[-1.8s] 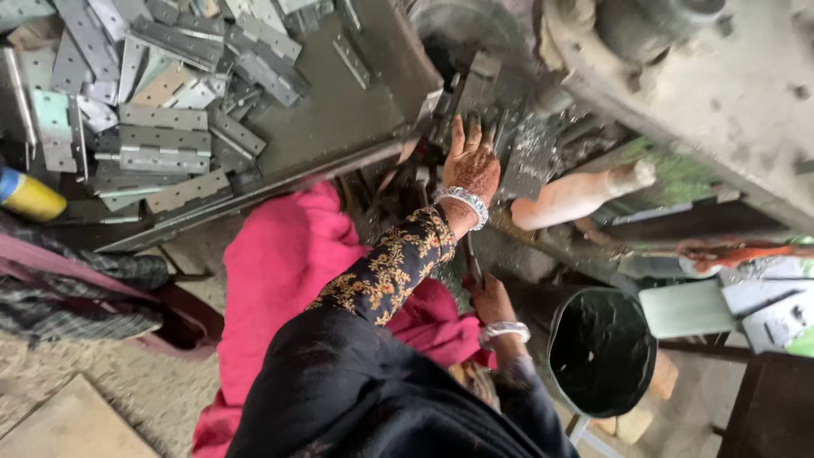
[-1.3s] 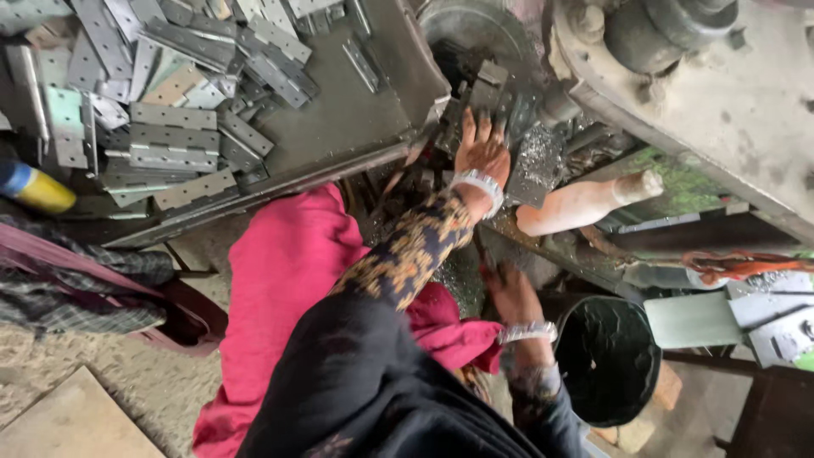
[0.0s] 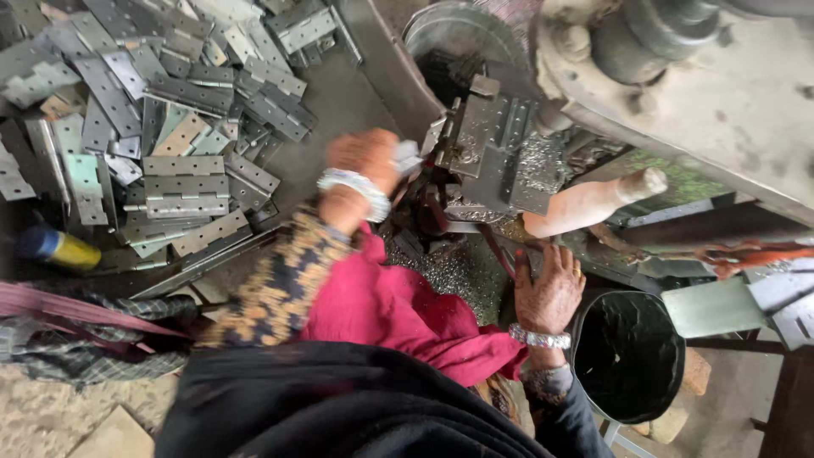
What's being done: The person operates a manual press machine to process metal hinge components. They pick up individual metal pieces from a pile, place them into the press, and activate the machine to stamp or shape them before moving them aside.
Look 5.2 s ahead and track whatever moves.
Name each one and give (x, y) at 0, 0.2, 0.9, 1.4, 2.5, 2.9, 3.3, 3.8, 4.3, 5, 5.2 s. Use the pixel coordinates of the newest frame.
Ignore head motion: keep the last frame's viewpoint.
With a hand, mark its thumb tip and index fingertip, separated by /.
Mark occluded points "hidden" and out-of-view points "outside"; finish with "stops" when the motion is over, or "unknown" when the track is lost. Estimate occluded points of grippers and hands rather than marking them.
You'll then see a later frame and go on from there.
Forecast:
press lever handle: (499, 252) (499, 246) (488, 278) (488, 274) (498, 258) (505, 254) (502, 256) (496, 264) (499, 256) (492, 258) (487, 272)
steel hinge: (403, 158) (491, 174) (507, 148) (505, 142) (499, 167) (524, 136) (503, 166) (505, 157) (508, 142) (510, 122) (516, 116)
left hand: (402, 159)/(394, 157) (486, 162)/(484, 151) (488, 176)/(483, 168) (498, 178)/(493, 170) (481, 200)/(486, 175) (531, 157)/(529, 152) (485, 209)/(478, 201) (488, 198)/(483, 183) (501, 179)/(493, 172) (497, 164)/(491, 153) (503, 161)/(499, 148)
right hand: (518, 255)/(538, 243) (514, 255)/(535, 239) (484, 288)/(495, 295) (490, 288)/(504, 297) (506, 258)/(546, 240) (507, 269)/(525, 248) (493, 267)/(511, 259) (499, 279)/(506, 285) (503, 277)/(499, 280) (499, 287)/(491, 288) (491, 282)/(503, 285)

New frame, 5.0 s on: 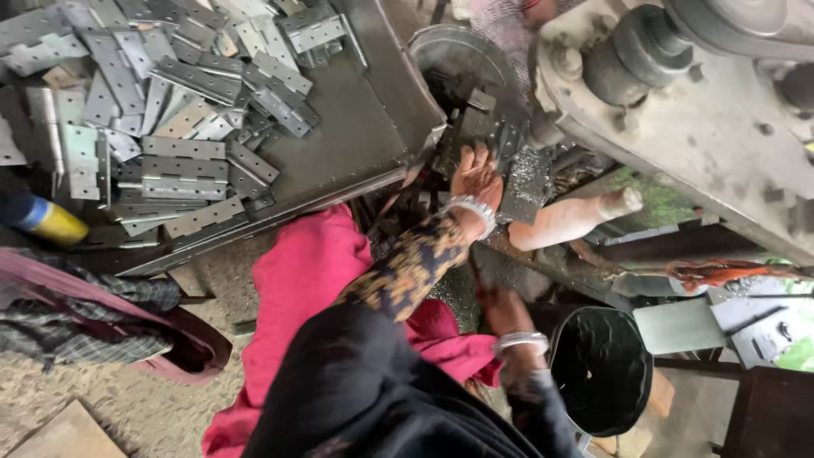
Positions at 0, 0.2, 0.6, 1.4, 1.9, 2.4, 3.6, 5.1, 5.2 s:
steel hinge: (285, 107) (285, 107) (285, 107) (440, 180) (488, 176) (496, 165) (506, 141) (498, 172) (497, 173)
left hand: (487, 180)/(481, 170) (492, 178)/(490, 165) (412, 188)/(409, 187) (409, 172)/(411, 167) (481, 218)/(470, 217) (483, 195)/(479, 189) (484, 173)/(484, 160) (482, 204)/(477, 196) (481, 205)/(477, 197)
right hand: (481, 299)/(473, 300) (473, 295)/(484, 298) (494, 292)/(509, 280) (500, 285)/(507, 282) (498, 280)/(507, 276) (482, 293)/(496, 293) (467, 308)/(475, 305) (480, 300)/(496, 292) (481, 297)/(496, 295)

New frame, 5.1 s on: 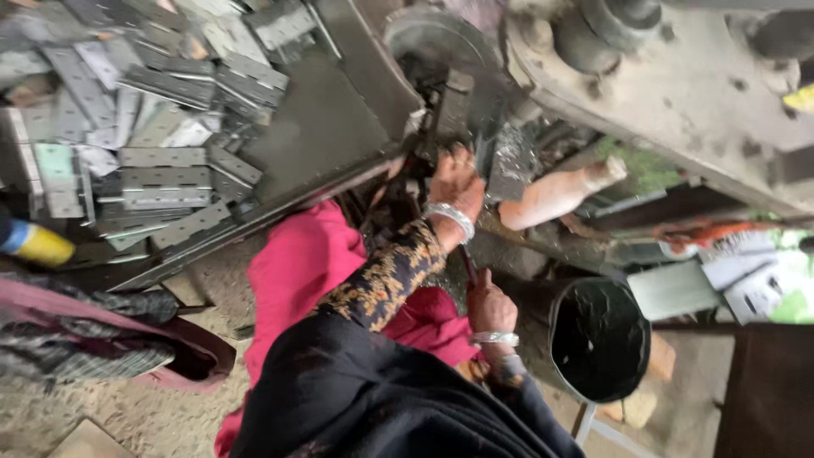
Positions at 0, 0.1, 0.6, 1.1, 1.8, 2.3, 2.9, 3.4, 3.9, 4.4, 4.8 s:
press lever handle: (469, 265) (474, 256) (471, 261) (465, 268) (479, 247) (486, 233) (471, 250) (476, 249) stops
steel hinge: (481, 153) (480, 154) (483, 140) (485, 126) hidden hidden hidden hidden hidden hidden hidden
steel hinge: (168, 84) (168, 84) (168, 84) (168, 84) (168, 84) (168, 84) (402, 161) (472, 162) (477, 142) (482, 131) (483, 120)
steel hinge: (252, 83) (252, 83) (252, 83) (252, 83) (252, 83) (262, 90) (271, 131) stops
left hand: (468, 186)/(463, 179) (467, 187)/(462, 180) (470, 182)/(464, 181) (466, 158)/(467, 136) (458, 166)/(451, 160) (277, 107)/(256, 76) (399, 153)/(397, 141) (464, 201)/(456, 195) (467, 177)/(463, 177) (469, 158)/(466, 146) (469, 163)/(467, 151)
right hand: (475, 282)/(490, 273) (476, 279)/(491, 276) (471, 277)/(486, 281) (465, 281)/(482, 287) (491, 274)/(501, 284) (496, 258)/(517, 256) (474, 277)/(488, 263) (481, 268)/(494, 259) (478, 276)/(495, 276) stops

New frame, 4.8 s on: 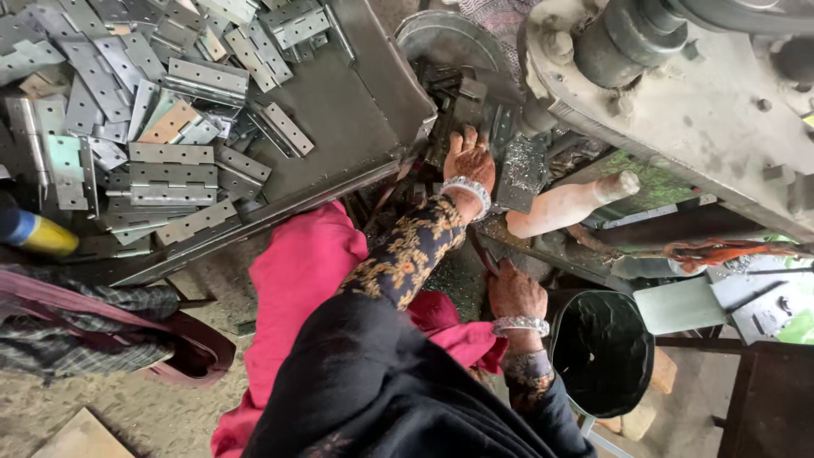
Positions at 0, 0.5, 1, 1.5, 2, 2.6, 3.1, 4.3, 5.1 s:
press lever handle: (485, 257) (485, 241) (493, 243) (491, 252) (479, 267) (472, 275) (480, 261) (478, 265) (487, 248)
steel hinge: (497, 127) (486, 180) (495, 159) (490, 165) (490, 158) (488, 160) (496, 140) hidden hidden
steel hinge: (281, 130) (281, 130) (281, 130) (281, 130) (281, 130) (281, 130) (281, 130) (281, 130) (327, 140)
left hand: (479, 170)/(477, 157) (468, 197)/(471, 179) (495, 183)/(489, 182) (501, 197)/(491, 181) (482, 188)/(475, 188) (478, 195)/(472, 194) (479, 167)/(476, 162) (474, 152)/(476, 155) (333, 139)/(347, 121)
right hand: (486, 279)/(503, 284) (494, 258)/(510, 262) (493, 255)/(512, 253) (498, 257)/(511, 264) (481, 278)/(499, 269) (476, 287)/(482, 293) (480, 285)/(481, 290) (482, 284)/(496, 281) (510, 242)/(521, 242)

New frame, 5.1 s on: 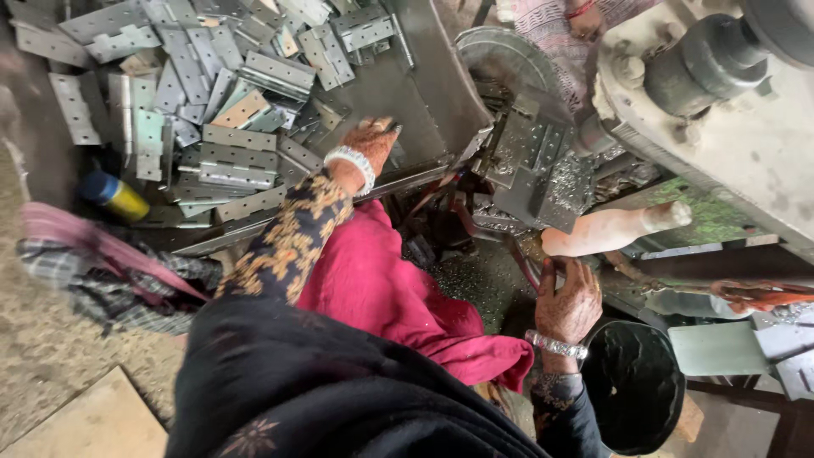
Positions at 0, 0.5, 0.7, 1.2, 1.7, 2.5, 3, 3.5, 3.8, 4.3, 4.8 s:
press lever handle: (523, 265) (519, 262) (518, 260) (520, 278) (499, 291) (499, 285) (507, 278) (516, 280) stops
steel hinge: (379, 142) (408, 151) (410, 153) (523, 196) (533, 171) (537, 164) (544, 148) (530, 183) (538, 188) (528, 193) (525, 183)
left hand: (382, 142)/(397, 126) (398, 157)/(397, 129) (398, 144)/(400, 133) (519, 230)/(511, 221) (517, 213)/(512, 207) (523, 196)/(526, 174) (516, 190)/(520, 172) (513, 209)/(514, 186) (540, 204)/(546, 190) (514, 204)/(505, 200) (524, 221)/(518, 204)
right hand: (547, 261)/(558, 262) (522, 274)/(543, 263) (513, 274)/(535, 261) (513, 289)/(532, 271) (497, 302)/(503, 315) (503, 299)/(507, 308) (509, 300)/(513, 308) (530, 278)/(550, 268) (534, 265)/(547, 260) (519, 277)/(532, 270) (516, 278)/(526, 274)

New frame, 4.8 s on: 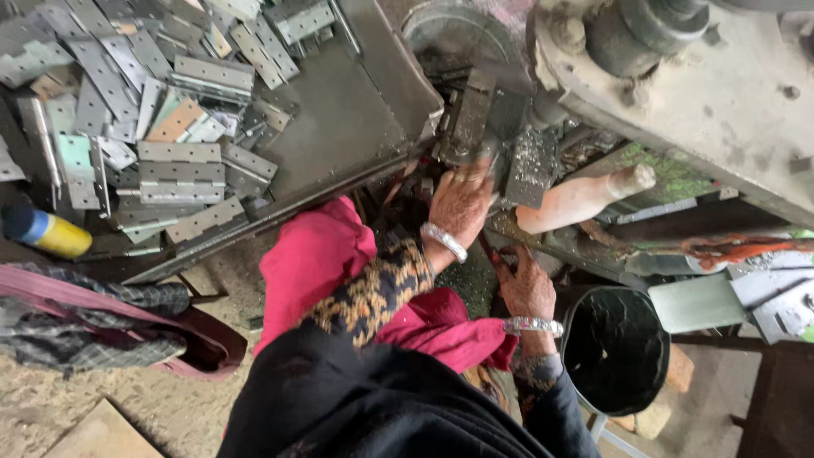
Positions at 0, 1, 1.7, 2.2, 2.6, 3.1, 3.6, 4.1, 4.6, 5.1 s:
press lever handle: (492, 254) (479, 268) (479, 267) (480, 267) (496, 244) (505, 245) (485, 252) (482, 248) (481, 251) (488, 260)
steel hinge: (490, 159) (497, 157) (506, 132) (505, 121) hidden hidden hidden hidden hidden hidden
steel hinge: (303, 19) (303, 19) (303, 19) (303, 19) (303, 19) (309, 29) (328, 133) (434, 105) (431, 105) (484, 167)
left hand: (494, 197)/(487, 181) (491, 191)/(486, 191) (489, 164)/(484, 160) (497, 153)/(497, 131) (383, 152)/(372, 144) (330, 65)/(322, 48) (338, 135)/(335, 133) (431, 110)/(428, 92) (419, 107)/(410, 92) (489, 203)/(473, 176)
right hand: (493, 256)/(503, 251) (487, 285)/(481, 286) (484, 283)/(490, 286) (471, 283)/(484, 290) (505, 273)/(525, 248) (530, 257)/(542, 249) (482, 283)/(504, 262) (479, 274)/(499, 255) (479, 277)/(499, 258) (475, 278)/(497, 265)

